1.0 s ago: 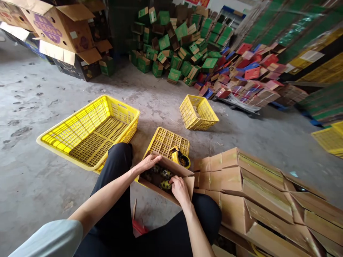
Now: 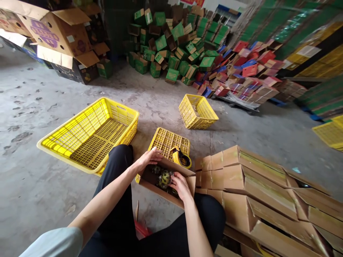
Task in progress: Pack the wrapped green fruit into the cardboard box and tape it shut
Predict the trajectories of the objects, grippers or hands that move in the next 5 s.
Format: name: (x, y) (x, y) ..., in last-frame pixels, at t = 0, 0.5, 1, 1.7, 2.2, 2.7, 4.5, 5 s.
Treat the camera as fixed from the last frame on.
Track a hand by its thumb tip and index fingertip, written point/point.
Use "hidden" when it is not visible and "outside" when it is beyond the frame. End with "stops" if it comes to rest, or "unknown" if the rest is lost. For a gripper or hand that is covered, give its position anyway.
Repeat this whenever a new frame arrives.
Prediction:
left hand: (157, 146)/(162, 152) (157, 146)/(162, 153) (164, 177)/(158, 179) unknown
right hand: (172, 175)/(172, 176) (169, 175)/(169, 176) (172, 186)/(170, 176) (176, 182)/(170, 180) (175, 182)/(173, 175) (170, 186)/(169, 177) (162, 186)/(164, 184) unknown

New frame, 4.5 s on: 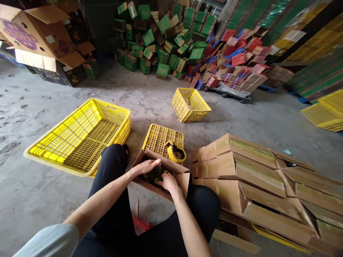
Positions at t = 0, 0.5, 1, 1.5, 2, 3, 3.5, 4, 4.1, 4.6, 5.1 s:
wrapped green fruit: hidden hidden (166, 176) (157, 176) hidden hidden hidden hidden hidden hidden hidden
wrapped green fruit: hidden hidden hidden hidden hidden (165, 173) (157, 175) hidden hidden hidden hidden
left hand: (160, 160)/(160, 167) (159, 157)/(161, 167) (161, 160)/(166, 172) (157, 150)/(161, 160) (155, 148)/(159, 158) (162, 170)/(162, 166) (157, 169)/(162, 161) (160, 170)/(164, 163) (160, 170)/(163, 163) (163, 170)/(166, 168) (162, 162)/(162, 167)

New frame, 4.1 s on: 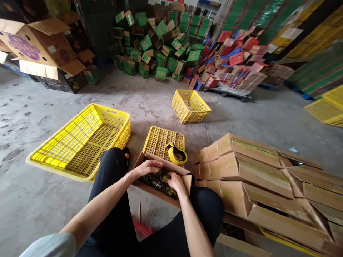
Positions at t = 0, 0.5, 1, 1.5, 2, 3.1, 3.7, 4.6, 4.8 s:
wrapped green fruit: hidden (165, 177) (163, 174) (172, 182) hidden hidden hidden hidden hidden
left hand: (160, 172)/(163, 166) (162, 172)/(165, 171) (161, 165)/(162, 170) (162, 168)/(163, 168) (160, 164)/(161, 165) (162, 173)/(167, 172) (158, 178)/(161, 168) (161, 168)/(160, 169) (162, 174)/(162, 172)
right hand: (166, 177)/(166, 176) (174, 168)/(169, 177) (167, 191)/(164, 184) (182, 181)/(177, 178) (159, 183)/(154, 174) (169, 176)/(171, 166) (162, 183)/(162, 173) (178, 175)/(176, 177) (179, 175)/(177, 177)

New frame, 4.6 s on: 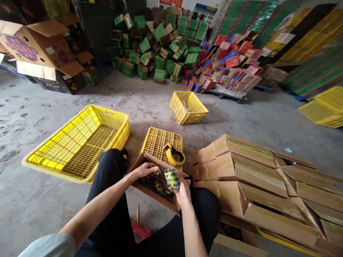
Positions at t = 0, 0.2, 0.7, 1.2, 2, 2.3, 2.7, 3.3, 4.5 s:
wrapped green fruit: hidden hidden hidden hidden hidden (149, 176) (157, 176) (163, 177) hidden
left hand: (159, 168)/(159, 169) (160, 174)/(160, 172) (154, 157)/(157, 153) (153, 153)/(156, 152) (153, 153)/(156, 152) (153, 153)/(156, 154) (157, 166)/(157, 167) (158, 169)/(162, 165) (157, 161)/(157, 163)
right hand: (176, 175)/(174, 177) (177, 175)/(175, 177) (155, 173)/(154, 170) (156, 168)/(156, 169) unknown

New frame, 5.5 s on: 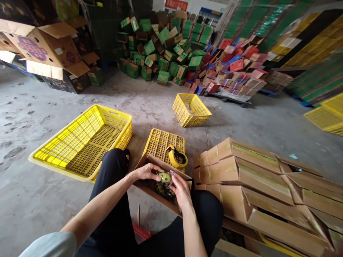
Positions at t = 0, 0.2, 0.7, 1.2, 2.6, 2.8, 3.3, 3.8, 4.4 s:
wrapped green fruit: (165, 178) (164, 176) (163, 168) (162, 166) (151, 175) hidden hidden hidden hidden
wrapped green fruit: hidden hidden hidden (168, 180) (166, 187) (167, 182) (164, 175) (164, 179) hidden
left hand: (162, 181)/(165, 174) (161, 178)/(164, 171) (159, 163)/(160, 165) (158, 160)/(159, 163) (161, 165)/(163, 164) (161, 170)/(165, 165) (161, 166)/(162, 167) (161, 174)/(164, 173) (160, 166)/(160, 163)

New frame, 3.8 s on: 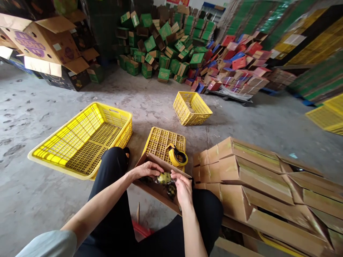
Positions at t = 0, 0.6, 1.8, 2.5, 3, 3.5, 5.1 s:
wrapped green fruit: hidden hidden (164, 176) (160, 173) (156, 172) (163, 177) hidden
wrapped green fruit: hidden hidden (160, 188) (160, 188) (160, 188) (160, 188) (170, 193)
left hand: (162, 173)/(164, 172) (160, 165)/(161, 162) (161, 171)/(161, 169) (159, 174)/(162, 166) (156, 168)/(160, 164) (161, 172)/(165, 164) (157, 165)/(158, 161)
right hand: (175, 176)/(169, 176) (161, 180)/(160, 172) (172, 175)/(170, 171) (172, 178)/(169, 172) (170, 181)/(166, 178) (168, 173)/(167, 177) (169, 187)/(169, 187)

